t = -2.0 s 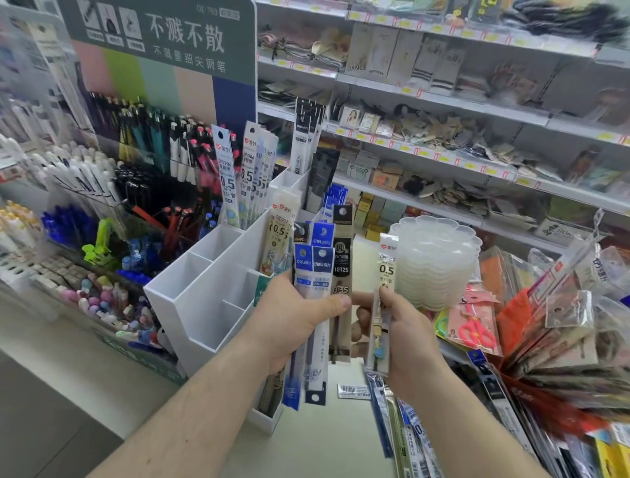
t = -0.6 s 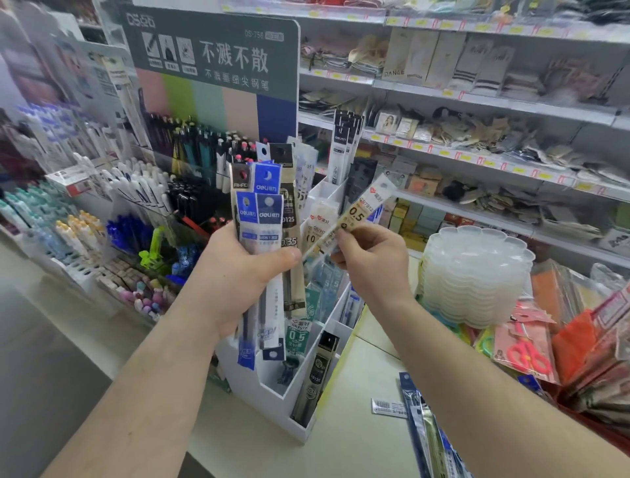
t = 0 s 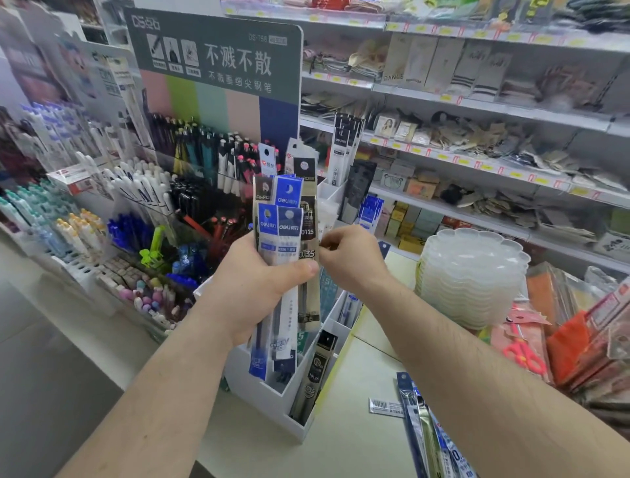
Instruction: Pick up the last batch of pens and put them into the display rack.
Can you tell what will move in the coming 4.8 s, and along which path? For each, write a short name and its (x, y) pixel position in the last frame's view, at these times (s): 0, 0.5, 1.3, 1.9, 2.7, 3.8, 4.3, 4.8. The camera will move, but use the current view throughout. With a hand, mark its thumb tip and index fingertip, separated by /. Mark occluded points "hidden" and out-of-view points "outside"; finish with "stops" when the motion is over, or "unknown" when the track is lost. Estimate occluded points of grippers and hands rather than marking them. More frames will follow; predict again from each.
bunch of blue-topped pen refill packs: (276, 276) (298, 301) (294, 308) (333, 307) (351, 319) (302, 280) (319, 256) (327, 255)
black and gold refill pack: (308, 241) (331, 271) (319, 374) (309, 391) stops
navy-topped white refill pack: (287, 276) (308, 302) (305, 310) (345, 307) (381, 315) (404, 285) (396, 266) (368, 282)
blue-topped refill pack: hidden hidden hidden hidden (355, 319) (307, 280) (322, 254) (329, 255)
black and gold refill pack: (264, 192) (299, 225) (290, 233) (315, 239) (337, 293) (286, 252) (301, 229) (310, 227)
left hand: (313, 267)/(310, 241) (338, 299)/(338, 271) (331, 295)/(324, 279) (370, 289)/(356, 290) (381, 327)/(372, 303) (329, 287)/(319, 277) (345, 257)/(329, 253) (350, 260)/(333, 252)
right hand: (314, 246)/(310, 254) (323, 277)/(326, 284) (311, 393)/(324, 409) (306, 369)/(312, 352) (367, 301)/(368, 306) (409, 284)/(405, 291) (399, 263)/(395, 270) (370, 286)/(373, 298)

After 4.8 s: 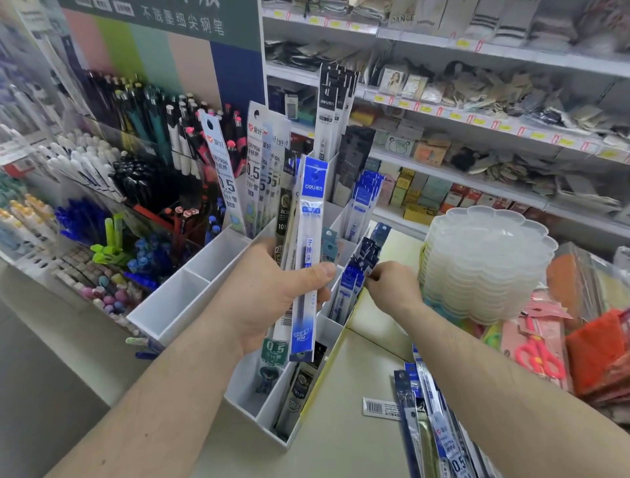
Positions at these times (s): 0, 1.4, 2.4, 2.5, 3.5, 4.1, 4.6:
bunch of blue-topped pen refill packs: (305, 258) (333, 314) (315, 295) (329, 295) (276, 258) stops
blue-topped refill pack: (308, 258) (399, 313) (408, 350) (394, 342) (420, 233) (365, 205) (361, 207)
cream 0.5 refill pack: hidden (323, 284) (339, 290) (353, 296) (293, 244) stops
navy-topped white refill pack: hidden (332, 369) (324, 339) (332, 339) (290, 305) stops
black and gold refill pack: (282, 222) (305, 283) hidden hidden (255, 229) stops
left hand: (333, 269)/(315, 250) (361, 341)/(354, 308) (357, 337)/(345, 306) (367, 341)/(353, 308) (312, 277)/(304, 264) (313, 273)/(304, 261) (317, 275)/(306, 267)
right hand: (367, 275)/(370, 289) (396, 290)/(391, 304) (404, 267)/(362, 300) (386, 287)/(353, 311) (409, 230)/(409, 237) (357, 209)/(361, 218) (344, 229)/(352, 227)

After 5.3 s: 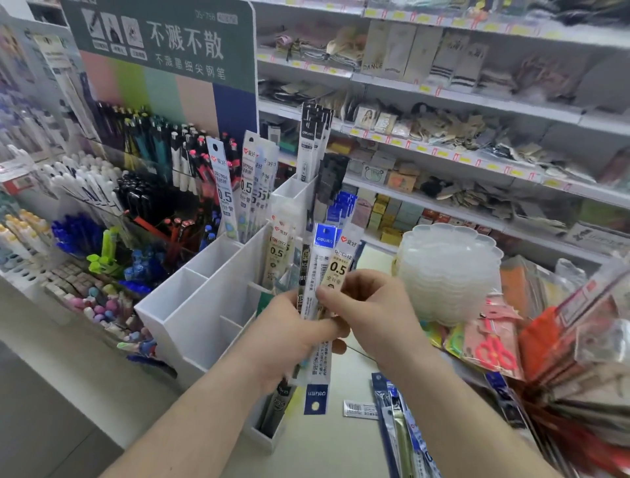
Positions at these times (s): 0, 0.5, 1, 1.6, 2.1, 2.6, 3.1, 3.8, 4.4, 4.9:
bunch of blue-topped pen refill packs: (310, 296) (311, 304) (312, 294) (291, 269) (316, 298) (315, 297) (235, 250) (251, 261) (299, 274) (283, 266)
cream 0.5 refill pack: (332, 286) (365, 297) (362, 305) (379, 314) (404, 281) (371, 284) (316, 225) (286, 243) stops
navy-topped white refill pack: (319, 350) (345, 325) (349, 333) (320, 297) (318, 352) (298, 367) (248, 315) (267, 327) (382, 315) (393, 298)
black and gold refill pack: (298, 281) (289, 284) (293, 276) (268, 255) (299, 276) (294, 273) (207, 229) (230, 246) (275, 250) (253, 244)
left hand: (345, 327)/(346, 302) (327, 314)/(336, 304) (327, 285)/(328, 295) (315, 277)/(315, 279) (341, 300)/(330, 310) (343, 338)/(344, 317) (268, 271)/(260, 272) (296, 273)/(285, 268) (308, 280)/(310, 270) (304, 281)/(293, 262)
right hand: (316, 293)/(326, 299) (357, 291)/(358, 285) (351, 284)/(344, 283) (375, 293)/(374, 293) (398, 265)/(396, 269) (361, 272)/(352, 285) (308, 229)/(302, 231) (292, 280)/(294, 274) (373, 307)/(361, 293) (393, 286)/(395, 293)

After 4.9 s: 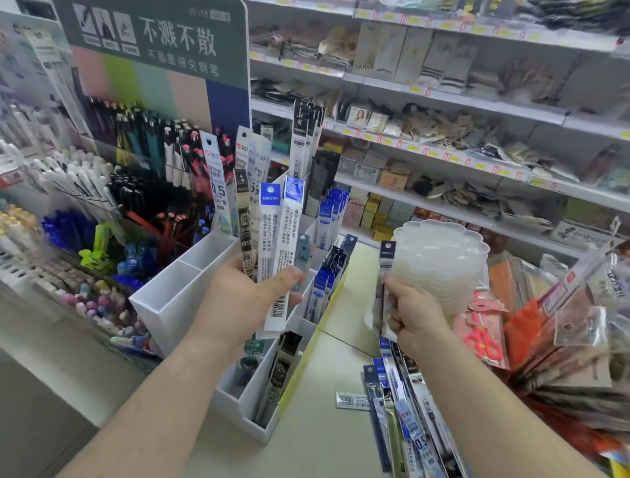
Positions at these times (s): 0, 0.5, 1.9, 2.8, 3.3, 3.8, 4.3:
bunch of blue-topped pen refill packs: (276, 258) (281, 262) (315, 300) (354, 260) (343, 216) (332, 218) (330, 218)
navy-topped white refill pack: (383, 291) (356, 257) hidden hidden hidden hidden hidden
black and gold refill pack: (246, 237) (247, 239) (288, 275) (276, 258) (256, 252) (253, 256) (256, 264)
left hand: (296, 272)/(286, 255) (299, 273)/(287, 256) (325, 298)/(324, 296) (304, 285)/(302, 281) (284, 276)/(287, 274) (277, 272)/(284, 279) (279, 275)/(290, 285)
right hand: (383, 280)/(385, 285) (358, 260)/(354, 261) (317, 285)/(312, 287) (351, 251)/(351, 256) (341, 212)/(342, 222) (322, 230)/(328, 236) (324, 229)/(328, 228)

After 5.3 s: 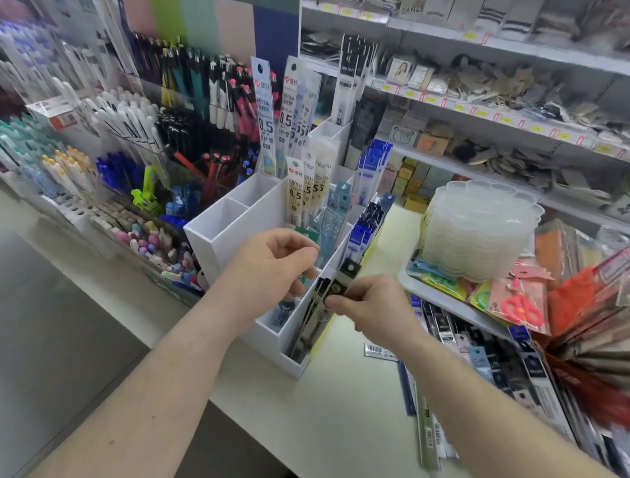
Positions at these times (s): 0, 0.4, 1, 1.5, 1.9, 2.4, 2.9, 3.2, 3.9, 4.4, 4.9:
black and gold refill pack: (325, 306) (313, 325) (317, 309) stops
bunch of assorted pen refill packs: hidden hidden (430, 373) (394, 368) (414, 370) (439, 389) (400, 365) (381, 316) (374, 304) (365, 329) (383, 343)
white refill pack with barcode: (379, 352) (383, 352) (388, 353) (364, 367) (378, 372) (362, 380) (368, 338) hidden hidden hidden hidden
dark blue refill pack: (406, 384) (406, 384) (406, 384) (372, 363) (401, 374) (439, 389) (396, 353) hidden hidden hidden hidden
left hand: (310, 251)/(317, 254) (325, 276)/(334, 278) (389, 357)/(400, 347) (355, 374)/(358, 357) (373, 384)/(359, 360) (365, 383)/(358, 378) (394, 319)/(399, 337) (417, 317)/(401, 306) (407, 346)/(378, 295) (393, 370)/(367, 307) (406, 356)/(401, 315)
right hand: (324, 299)/(340, 313) (304, 329)/(320, 338) (410, 383)/(468, 377) (373, 398)/(417, 367) (404, 390)/(423, 374) (438, 394)/(438, 378) (393, 381)/(389, 367) (374, 363)/(381, 332) (355, 343)/(392, 302) (354, 370)/(374, 338) (367, 384)/(371, 349)

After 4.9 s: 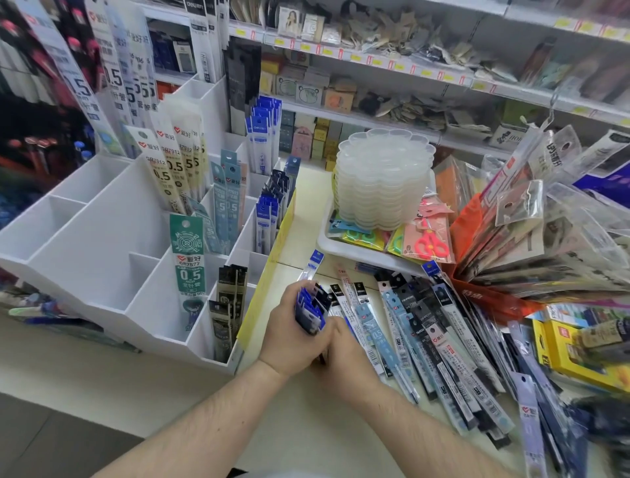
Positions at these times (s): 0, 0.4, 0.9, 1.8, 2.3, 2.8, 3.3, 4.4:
bunch of assorted pen refill packs: (312, 313) (297, 306) (289, 274) (260, 235) (259, 225) (279, 242) (282, 264) (212, 189)
dark blue refill pack: hidden hidden hidden (240, 246) (246, 247) (266, 264) (326, 267) (300, 163)
left hand: (334, 320)/(321, 282) (319, 319)/(304, 278) (309, 283)/(296, 251) (289, 205)/(258, 192) (291, 246)/(281, 222) (306, 273)/(302, 223) (317, 274)/(311, 244) (244, 194)/(230, 167)
right hand: (306, 357)/(304, 322) (338, 371)/(335, 336) (318, 330)/(295, 285) (250, 316)/(263, 273) (269, 303)/(275, 284) (250, 237)/(290, 230) (320, 229)/(335, 235) (310, 159)/(304, 167)

